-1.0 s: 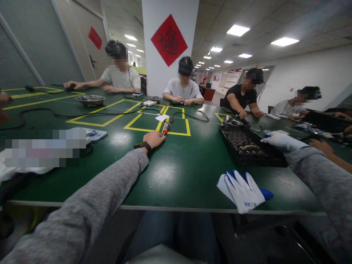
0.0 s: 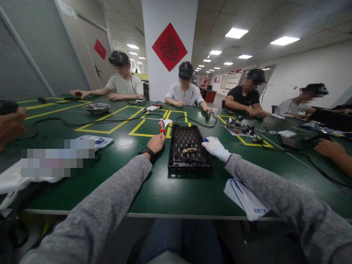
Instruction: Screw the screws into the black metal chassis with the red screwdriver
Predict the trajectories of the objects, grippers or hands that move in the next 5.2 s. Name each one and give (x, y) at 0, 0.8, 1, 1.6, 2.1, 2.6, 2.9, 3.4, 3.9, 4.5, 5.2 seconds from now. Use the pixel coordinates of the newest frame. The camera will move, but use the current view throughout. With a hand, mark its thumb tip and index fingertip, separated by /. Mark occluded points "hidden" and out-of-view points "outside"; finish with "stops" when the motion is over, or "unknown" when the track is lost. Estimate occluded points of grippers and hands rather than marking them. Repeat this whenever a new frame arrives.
red-handled screwdriver: (163, 128) (198, 117) (204, 129) hidden hidden (206, 140) stops
small metallic port board: (190, 150) (189, 150) (189, 150) (189, 150) (184, 151) (183, 163) stops
left hand: (164, 136)/(163, 141) (186, 137)/(183, 141) (173, 132)/(171, 137) (171, 137)/(174, 133) (172, 136)/(175, 133) (174, 138)/(175, 133) stops
right hand: (203, 143)/(206, 147) (194, 117)/(193, 124) (201, 133)/(205, 132) (192, 144)/(193, 137) (189, 148)/(188, 147) (187, 161)/(187, 161) stops

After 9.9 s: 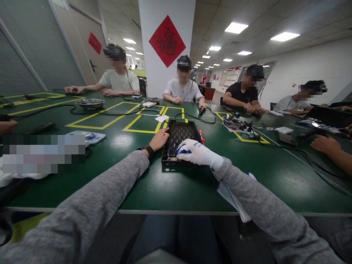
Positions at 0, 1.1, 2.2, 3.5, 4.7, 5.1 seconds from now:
right hand: (179, 156)/(179, 157) (179, 155)/(179, 157) (179, 156)/(179, 157) (206, 126)/(205, 121) unknown

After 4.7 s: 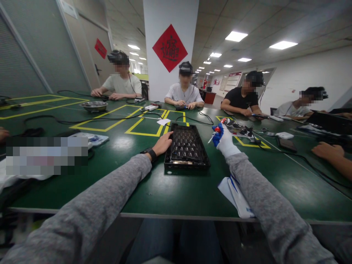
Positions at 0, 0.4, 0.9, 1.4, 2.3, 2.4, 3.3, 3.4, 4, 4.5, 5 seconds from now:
left hand: (170, 141)/(174, 132) (170, 141)/(174, 132) (178, 141)/(175, 141) (178, 142)/(177, 139) (178, 142)/(179, 139) (178, 142)/(179, 139) stops

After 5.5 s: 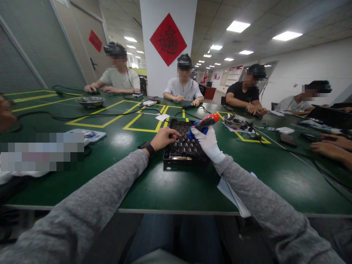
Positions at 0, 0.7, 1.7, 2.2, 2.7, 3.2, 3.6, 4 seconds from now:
red-handled screwdriver: (201, 125) (202, 124) (197, 127) (196, 128) (197, 128) (198, 126) (187, 119) (189, 121)
left hand: (178, 141)/(180, 137) (179, 142)/(181, 135) (173, 145)/(173, 154) (174, 144)/(173, 156) (174, 144)/(172, 156) (177, 141)/(177, 148) (177, 143)/(177, 146) (177, 149)/(177, 149)
right hand: (193, 128)/(195, 124) (191, 128)/(192, 124) (191, 130)/(187, 131) (190, 131)/(186, 131) (191, 131)/(186, 131) (192, 127)/(189, 129) (186, 119)/(181, 122) (186, 123)/(184, 125)

